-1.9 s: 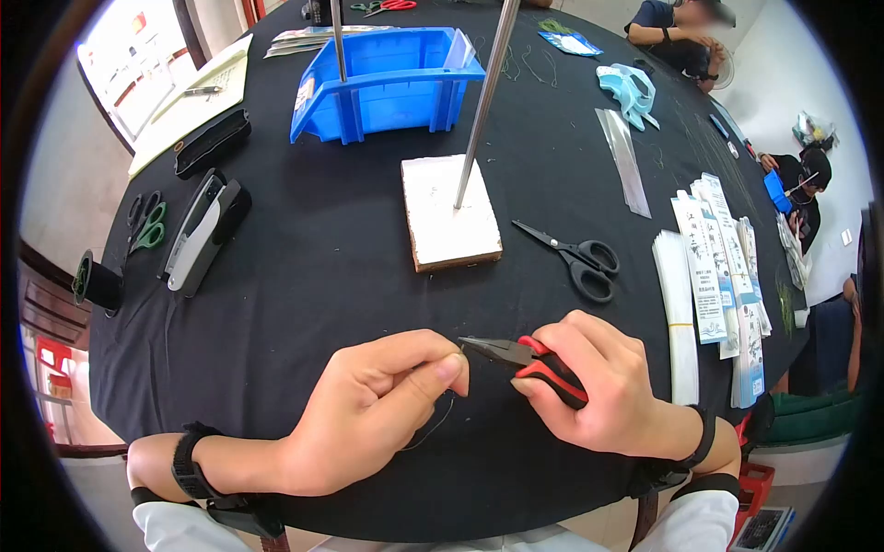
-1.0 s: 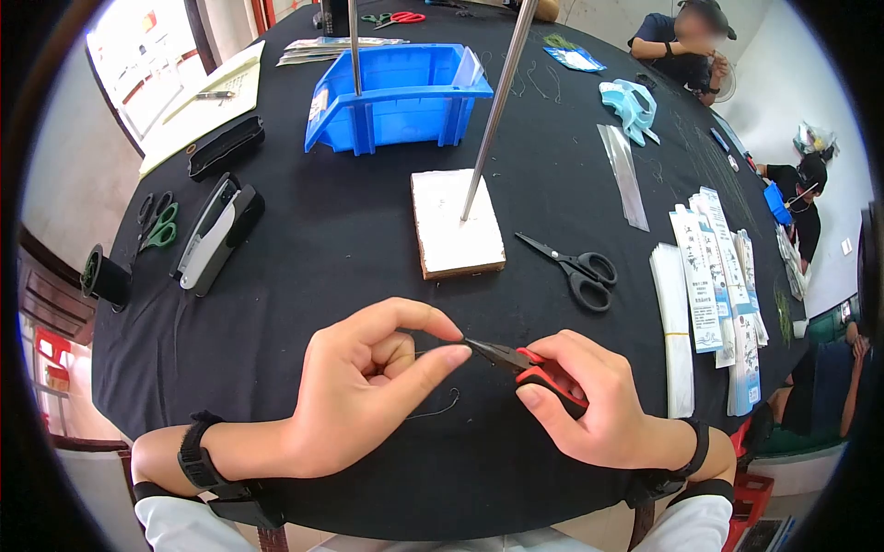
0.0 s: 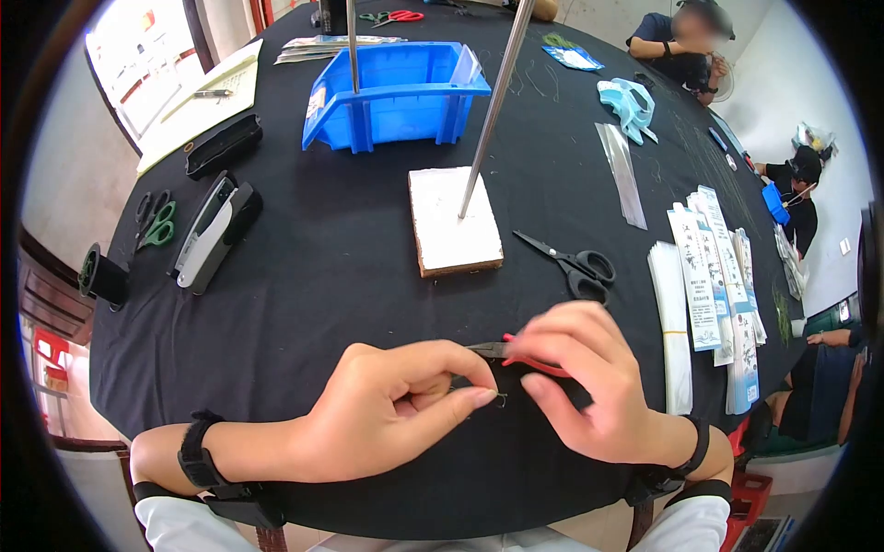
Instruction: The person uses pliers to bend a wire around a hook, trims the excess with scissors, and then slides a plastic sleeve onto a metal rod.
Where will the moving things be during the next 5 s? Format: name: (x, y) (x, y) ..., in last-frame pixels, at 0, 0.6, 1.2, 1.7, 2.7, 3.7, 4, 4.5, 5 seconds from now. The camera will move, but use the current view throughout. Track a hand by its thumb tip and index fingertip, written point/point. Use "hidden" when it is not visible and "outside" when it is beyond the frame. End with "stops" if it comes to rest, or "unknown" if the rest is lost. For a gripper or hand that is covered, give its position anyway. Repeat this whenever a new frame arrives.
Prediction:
black scissors: (569, 262) (569, 262) (569, 262) (569, 262) (569, 262) (572, 261) (552, 274) (543, 358) (524, 375)
hook with thin green line: (500, 396) (502, 404) (501, 397) (501, 401) (500, 405) (468, 343) (453, 313) (466, 336) (465, 339)
left hand: (481, 397)/(481, 383) (484, 403)/(485, 386) (480, 401)/(485, 385) (478, 406)/(490, 389) (489, 411)/(478, 406) (454, 341)/(452, 343) (437, 305)/(442, 314) (445, 335)/(452, 335) (446, 339)/(456, 337)
right hand: (523, 389)/(525, 362) (514, 407)/(508, 395) (515, 408)/(513, 395) (522, 402)/(507, 395) (514, 416)/(522, 414) (587, 293)/(607, 274) (568, 327)/(565, 308) (566, 427)/(545, 377) (543, 431)/(531, 377)

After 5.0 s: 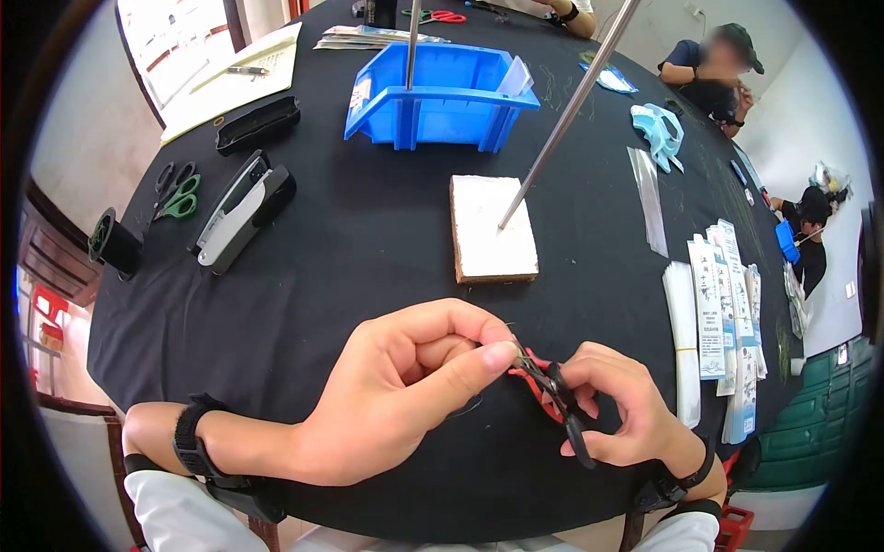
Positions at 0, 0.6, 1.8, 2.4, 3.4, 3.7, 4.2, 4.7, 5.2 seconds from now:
black scissors: (551, 388) (549, 392) (546, 388) (564, 372) (546, 404) (541, 407) (537, 402) stops
hook with thin green line: (517, 351) (521, 361) (516, 373) (518, 369) (516, 357) (514, 347) (508, 339) stops
left hand: (500, 349)/(505, 348) (502, 354)/(504, 355) (502, 360)/(508, 356) (502, 355)/(507, 357) (496, 365)/(489, 352) (494, 365)/(485, 352) (491, 355)/(482, 343) stops
right hand: (564, 443)/(558, 390) (544, 439)/(557, 377) (543, 434)/(559, 389) (559, 421)/(571, 395) (549, 464)/(534, 422) (545, 457)/(531, 419) (538, 451)/(528, 415) (536, 444)/(534, 416) (534, 445)/(539, 426)

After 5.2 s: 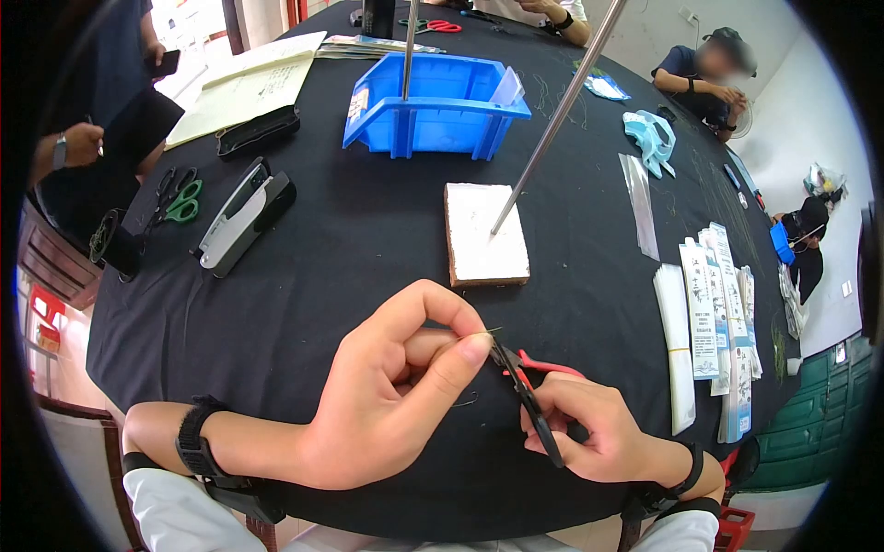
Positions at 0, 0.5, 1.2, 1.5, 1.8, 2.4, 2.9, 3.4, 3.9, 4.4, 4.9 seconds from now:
black scissors: (526, 393) (529, 393) (560, 376) (595, 297) (613, 305) stops
hook with thin green line: (493, 331) (494, 331) (497, 356) (506, 350) (523, 367) (516, 387) (507, 367) (461, 384) (468, 382) (486, 378) (495, 408)
left hand: (479, 342)/(472, 336) (481, 341)/(476, 339) (484, 345)/(482, 340) (493, 354)/(490, 345) (497, 376)/(500, 365) (510, 365)/(516, 371) (450, 346)/(469, 361) (339, 356)/(326, 388) (410, 416)/(402, 398) (417, 405)/(417, 400) (472, 417)/(473, 414)
right hand: (526, 442)/(531, 424) (528, 439)/(537, 423) (554, 415)/(558, 401) (612, 330)/(623, 314) (580, 361)/(568, 351) (532, 387)/(543, 388) (569, 357)/(558, 354) (580, 320)/(570, 323) (566, 318)/(553, 320) (542, 342)/(533, 343) (515, 401)/(498, 399)

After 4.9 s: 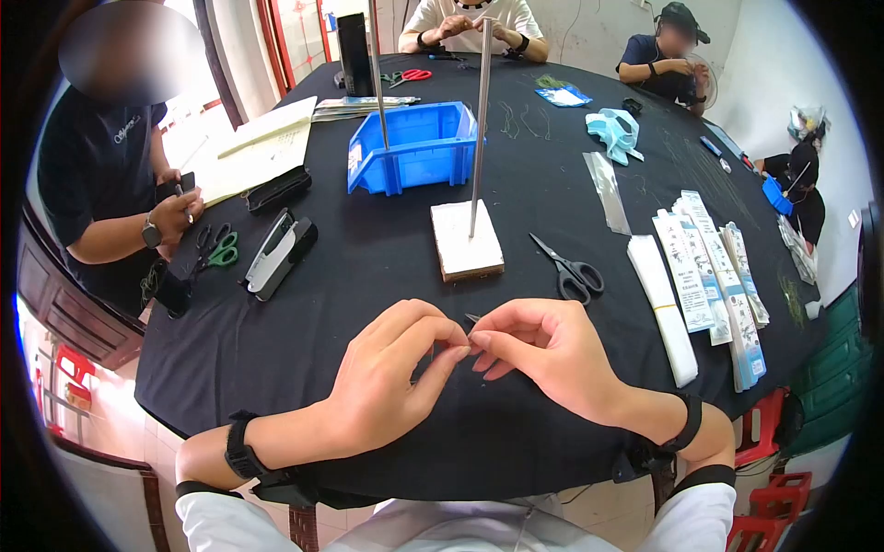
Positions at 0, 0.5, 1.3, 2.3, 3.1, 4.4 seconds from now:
hook with thin green line: (470, 344) (473, 336) (499, 305) (515, 126) (503, 116) (494, 118)
left hand: (456, 355)/(452, 347) (458, 343)/(457, 335) (494, 309)/(499, 303) (512, 222)/(510, 237) (518, 228)/(512, 241) (505, 210)/(503, 252)
right hand: (482, 334)/(472, 339) (486, 331)/(474, 330) (514, 304)/(506, 296) (517, 12)/(515, 18) (500, 15)/(506, 18) (511, 137)/(494, 152)

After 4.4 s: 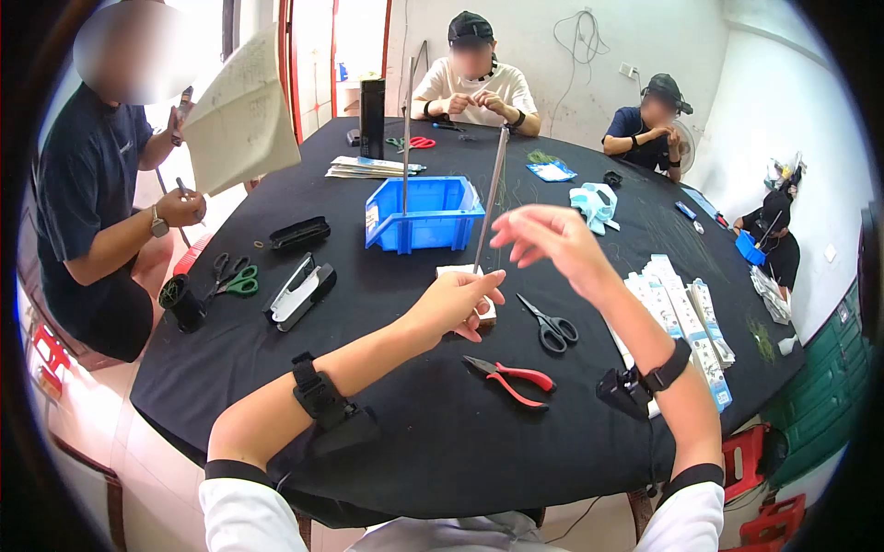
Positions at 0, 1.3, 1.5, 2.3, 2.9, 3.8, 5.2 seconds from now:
left hand: (502, 272)/(498, 305) (496, 264)/(499, 313) (497, 267)/(505, 315) (497, 272)/(503, 323) (495, 130)/(493, 109) (501, 123)/(485, 133) (433, 204)/(434, 229)
right hand: (513, 219)/(498, 228) (505, 259)/(502, 264) (501, 261)/(500, 261) (502, 277)/(500, 275) (512, 274)/(504, 260) (500, 298)/(494, 250) (483, 293)/(489, 267)

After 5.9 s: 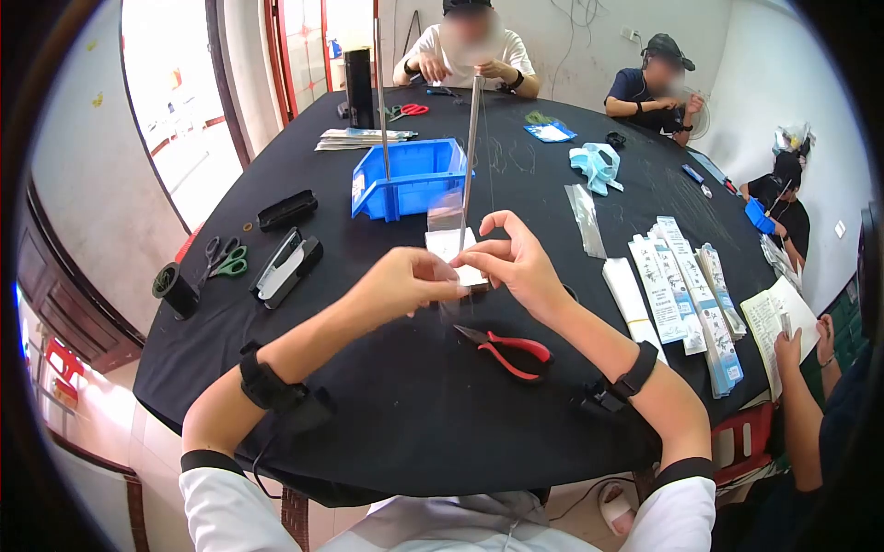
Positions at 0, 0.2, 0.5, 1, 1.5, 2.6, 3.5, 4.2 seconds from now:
clear plastic sleeve: (445, 248) (450, 267) (425, 46) (451, 46) (452, 56) (480, 128) stops
left hand: (460, 289)/(453, 289) (450, 275)/(448, 280) (432, 49)/(433, 63) (462, 44)/(450, 62) (468, 57)/(451, 76) (484, 171)/(476, 172) (487, 189)/(483, 191) (484, 191)/(480, 192)
right hand: (468, 254)/(483, 235) (470, 251)/(479, 239) (468, 255)/(472, 240) (469, 257)/(476, 240) (471, 258)/(478, 240) (476, 263)/(481, 217) (479, 277)/(490, 207) (488, 251)/(487, 239)

